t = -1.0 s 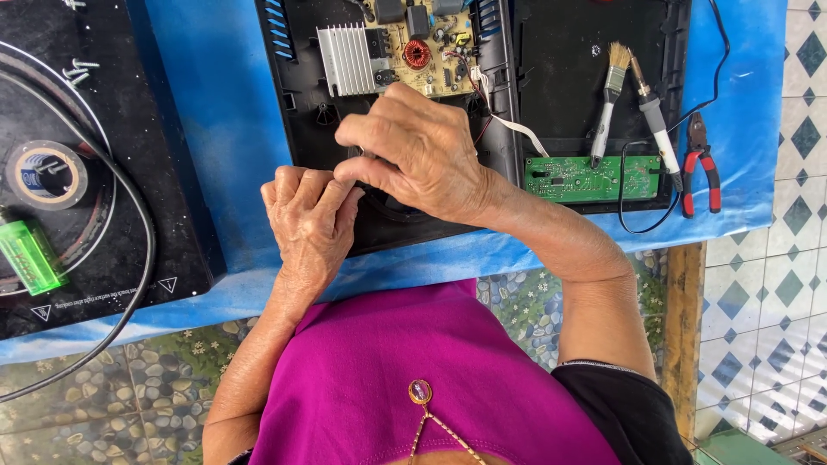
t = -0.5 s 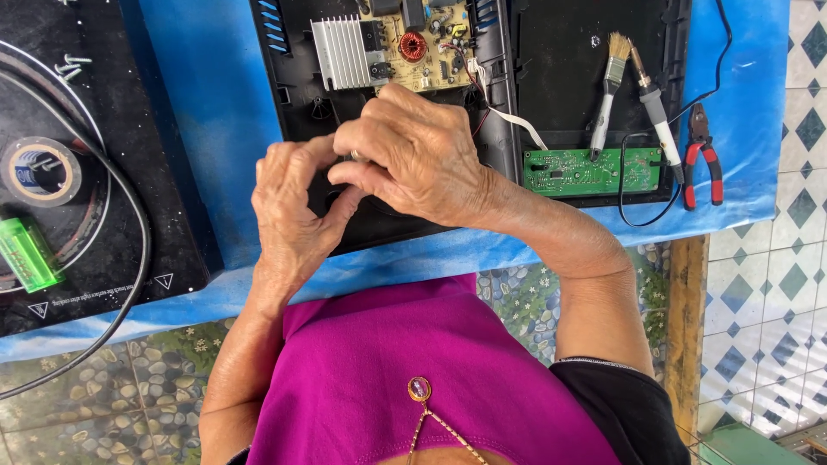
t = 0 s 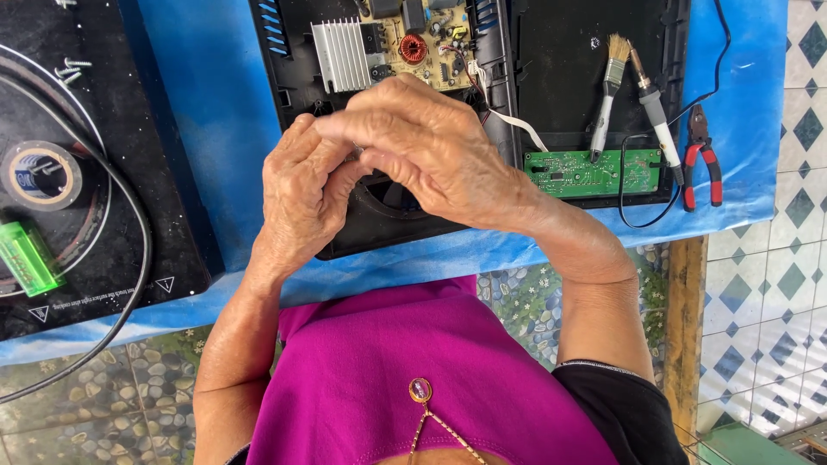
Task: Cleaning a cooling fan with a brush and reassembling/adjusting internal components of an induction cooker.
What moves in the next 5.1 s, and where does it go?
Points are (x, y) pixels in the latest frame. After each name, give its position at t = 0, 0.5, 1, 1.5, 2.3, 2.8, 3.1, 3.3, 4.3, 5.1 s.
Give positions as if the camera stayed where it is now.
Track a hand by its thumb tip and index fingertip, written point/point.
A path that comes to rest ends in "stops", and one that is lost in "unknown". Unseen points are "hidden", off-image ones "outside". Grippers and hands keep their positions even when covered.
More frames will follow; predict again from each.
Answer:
clear tester screwdriver with brass cap: (370, 153) (380, 147) (376, 152) (374, 146) (369, 137) (376, 142) (384, 137) (387, 140) (391, 134) (433, 147)
left hand: (369, 153)/(362, 152) (376, 163)/(373, 142) (380, 172)/(382, 143) (372, 165)/(380, 136) (381, 157)/(362, 148) (379, 162)/(370, 150) (394, 163)/(375, 151) (382, 163)/(382, 142) (395, 153)/(389, 142) (357, 162)/(353, 175)
right hand: (357, 155)/(324, 124) (354, 179)/(347, 124) (351, 181)/(344, 141) (344, 159)/(346, 128) (345, 147)/(369, 132) (347, 172)/(377, 139) (354, 148)/(376, 135) (352, 169)/(354, 128) (379, 148)/(387, 126) (451, 139)/(453, 122)

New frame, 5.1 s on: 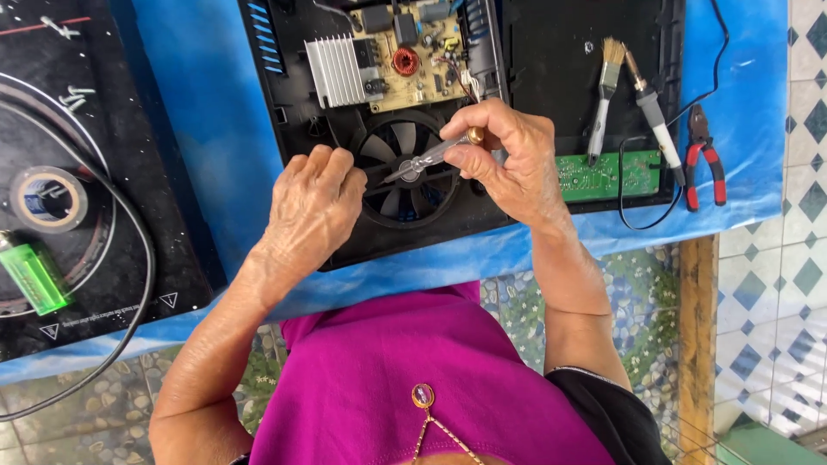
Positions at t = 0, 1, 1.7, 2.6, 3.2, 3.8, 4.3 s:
clear tester screwdriver with brass cap: (429, 158) (424, 184) (417, 201) (419, 201) (414, 204) (471, 157) (472, 153)
left hand: (357, 174)/(353, 186) (349, 180)/(347, 193) (353, 182)/(349, 186) (351, 178)/(347, 182) (342, 187)/(346, 190) (248, 179)/(250, 171) (255, 185)/(250, 166)
right hand: (446, 150)/(448, 133) (452, 183)/(457, 181) (438, 204)/(430, 197) (443, 205)/(431, 205) (437, 209)/(425, 207) (497, 175)/(489, 163) (497, 172)/(489, 160)

